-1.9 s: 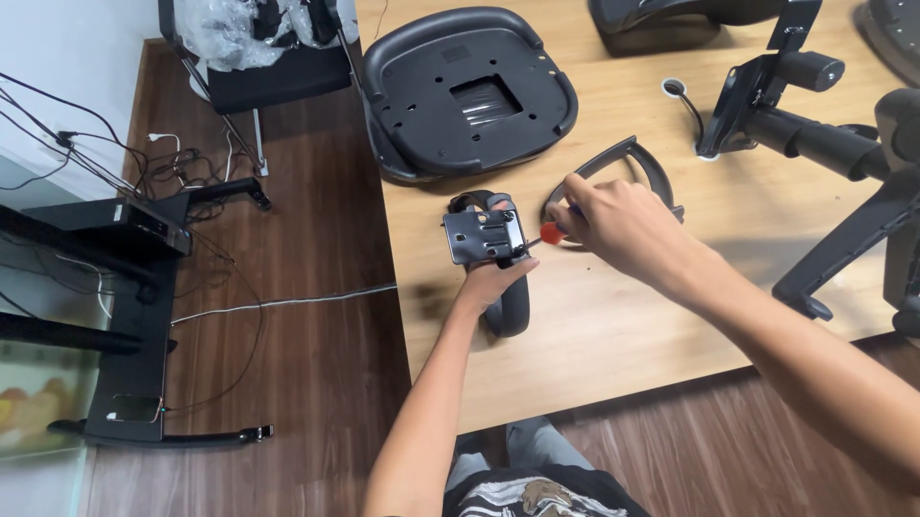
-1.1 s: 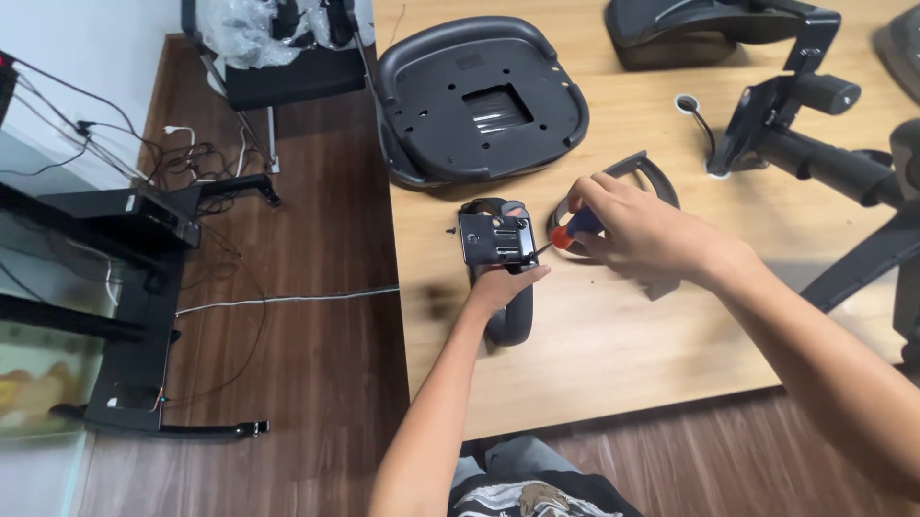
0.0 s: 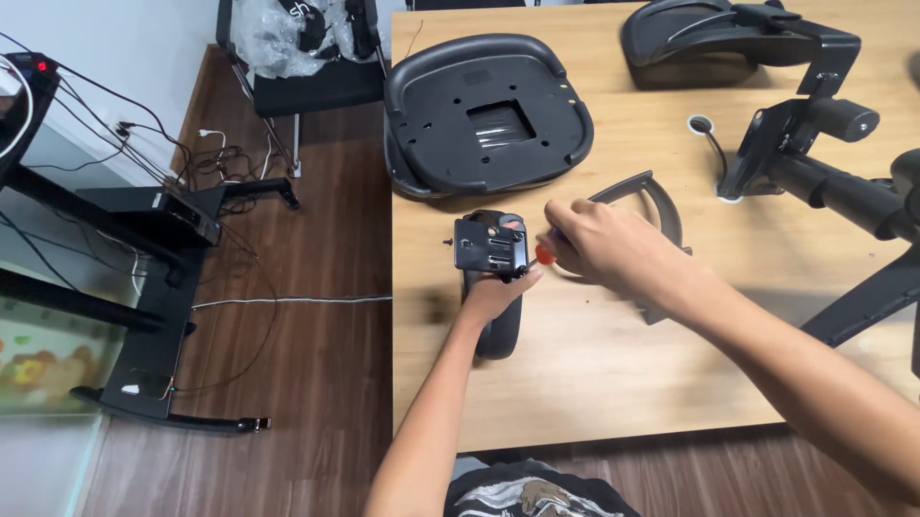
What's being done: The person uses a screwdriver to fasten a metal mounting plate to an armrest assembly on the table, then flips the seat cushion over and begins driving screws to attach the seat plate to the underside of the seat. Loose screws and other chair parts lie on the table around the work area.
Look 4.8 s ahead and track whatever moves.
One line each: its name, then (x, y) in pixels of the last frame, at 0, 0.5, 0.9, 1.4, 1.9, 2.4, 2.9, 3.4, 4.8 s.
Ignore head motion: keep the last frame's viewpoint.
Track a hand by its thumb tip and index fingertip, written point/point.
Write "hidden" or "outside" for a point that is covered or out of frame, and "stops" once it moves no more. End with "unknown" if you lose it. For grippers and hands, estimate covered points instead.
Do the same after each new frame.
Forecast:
left hand: (541, 276)/(528, 253) (539, 280)/(525, 266) (527, 266)/(514, 255) (536, 272)/(523, 240) (507, 250)/(504, 218) (495, 246)/(498, 233) (507, 248)/(501, 236) stops
right hand: (543, 247)/(563, 232) (552, 246)/(579, 228) (561, 256)/(565, 216) (557, 258)/(557, 224) (538, 229)/(567, 225) (531, 235)/(576, 236) (539, 238)/(551, 220) (542, 234)/(544, 203) (519, 214)/(548, 211)

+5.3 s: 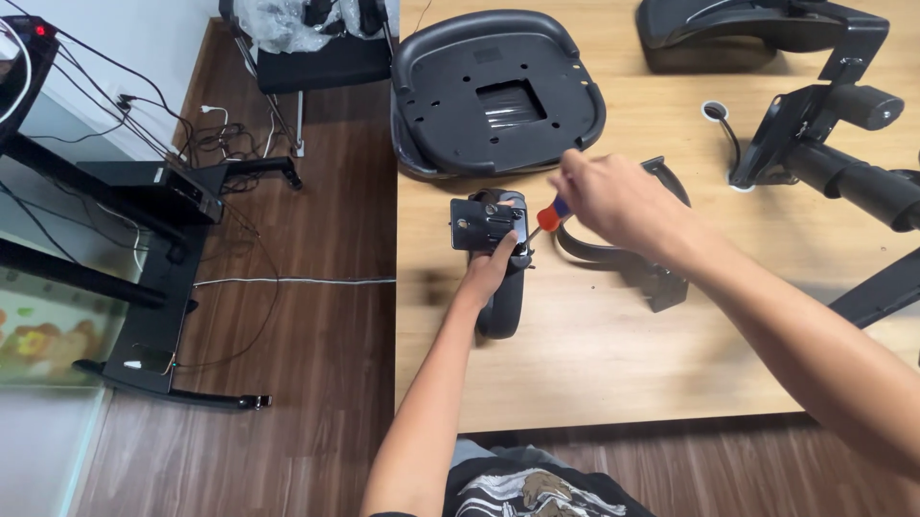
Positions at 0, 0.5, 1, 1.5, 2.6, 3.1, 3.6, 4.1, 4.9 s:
screwdriver with blue and orange handle: (549, 218) (552, 219) (549, 219) (548, 218) (548, 213) (546, 213) (539, 217) (538, 223) (530, 228)
left hand: (515, 233)/(516, 229) (512, 232)/(510, 227) (514, 231)/(508, 226) (520, 235)/(509, 220) (515, 231)/(512, 220) (513, 229)/(515, 229) (515, 228)/(504, 227) (510, 228)/(510, 224) (516, 230)/(503, 206)
right hand: (544, 189)/(566, 183) (545, 182)/(569, 183) (542, 175)/(568, 181) (540, 183)/(565, 189) (541, 172)/(570, 168) (551, 184)/(564, 163) (538, 219)/(548, 191) (531, 211)/(569, 205) (530, 228)/(531, 194)

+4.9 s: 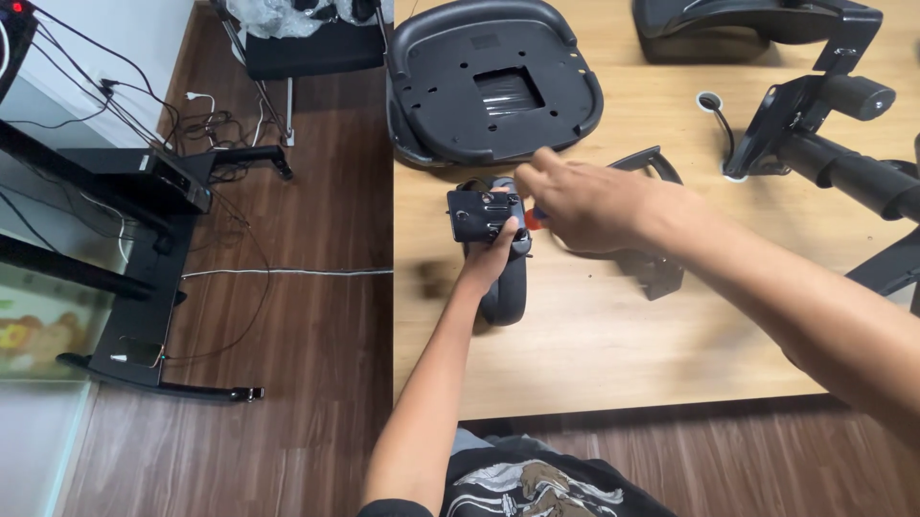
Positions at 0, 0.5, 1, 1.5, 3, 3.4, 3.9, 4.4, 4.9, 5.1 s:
left hand: (517, 220)/(504, 196) (510, 211)/(501, 187) (516, 218)/(504, 197) (518, 223)/(516, 216) (518, 218)/(506, 192) (517, 222)/(511, 211) (514, 220)/(503, 198) (512, 218)/(502, 194) (516, 215)/(502, 189) (511, 215)/(499, 195)
right hand: (535, 218)/(536, 183) (552, 207)/(564, 175) (532, 196)/(557, 168) (529, 194)/(553, 180) (535, 196)/(557, 175) (546, 217)/(549, 185) (552, 221)/(563, 184) (546, 198)/(579, 175) (542, 185)/(569, 171) (559, 208)/(550, 186)

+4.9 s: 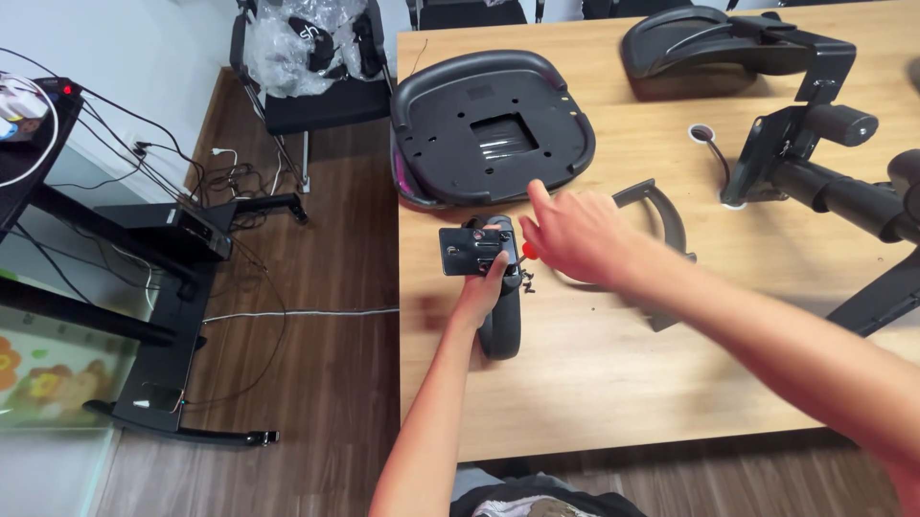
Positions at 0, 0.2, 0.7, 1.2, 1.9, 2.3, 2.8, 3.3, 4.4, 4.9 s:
right hand: (522, 225)/(547, 211) (538, 246)/(529, 226) (545, 246)/(548, 220) (521, 228)/(546, 208) (539, 245)/(522, 229) (525, 234)/(558, 218) (521, 230)/(553, 213) (510, 221)/(537, 216) (523, 230)/(549, 219) (523, 259)/(544, 232)

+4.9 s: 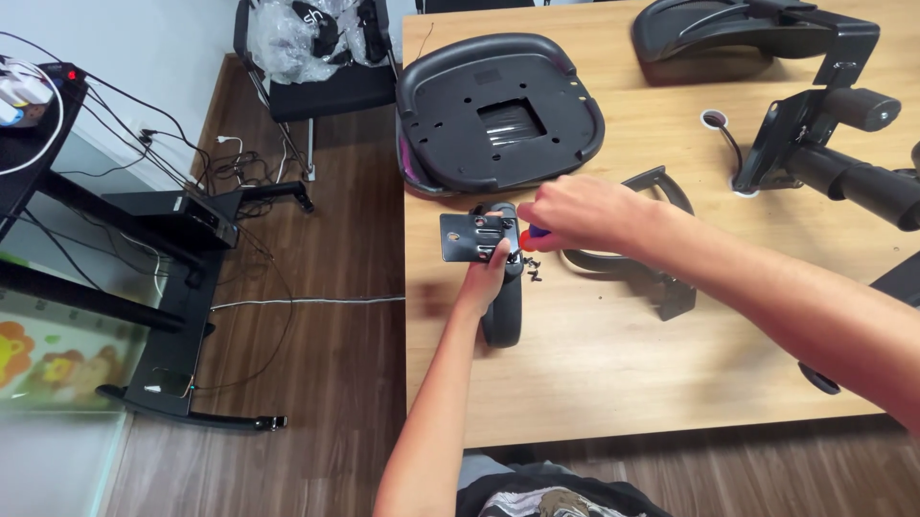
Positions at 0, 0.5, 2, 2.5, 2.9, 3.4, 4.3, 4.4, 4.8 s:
screwdriver with blue and orange handle: (529, 240) (529, 245) (590, 208) (664, 198) (658, 203) (668, 202) (674, 268) (667, 277) (670, 291)
black loop armrest with metal mounting plate: (497, 274) (499, 276) (517, 271) (551, 216) (571, 184) (617, 132) (646, 180) (639, 184) (634, 199)
left hand: (507, 241)/(503, 229) (514, 246)/(509, 232) (550, 250)/(555, 225) (608, 201)/(604, 180) (643, 179)/(637, 171) (692, 100)/(667, 113) (680, 248)/(676, 220) (668, 257)/(667, 231) (652, 275)/(651, 242)
right hand: (528, 247)/(550, 220) (540, 241)/(545, 225) (595, 220)/(628, 208) (645, 218)/(655, 204) (621, 222)/(635, 185) (627, 196)/(641, 194) (652, 258)/(645, 263) (646, 265)/(640, 271) (648, 282)/(649, 289)

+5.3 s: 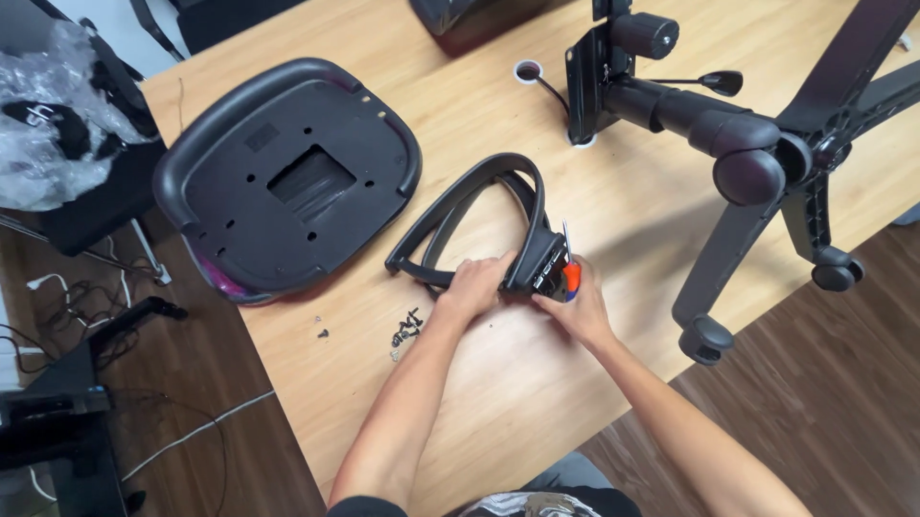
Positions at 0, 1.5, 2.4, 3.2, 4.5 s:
screwdriver with blue and orange handle: (571, 276) (440, 257) (431, 215) (434, 198) (406, 201)
black loop armrest with metal mounting plate: (477, 227) (481, 179) stops
black loop armrest with metal mounting plate: (480, 241) (490, 204) stops
black plastic seat plate with square opening: (292, 174) (292, 174) (260, 196) (266, 183) (297, 148)
left hand: (498, 299)/(514, 256) (342, 299)/(337, 288) (261, 286)/(265, 294) (241, 268)/(216, 273) (249, 294)/(260, 294)
right hand: (535, 296)/(575, 254) (410, 235)/(417, 245) (392, 182)/(411, 191) (410, 174)/(424, 182) (375, 207)/(384, 200)

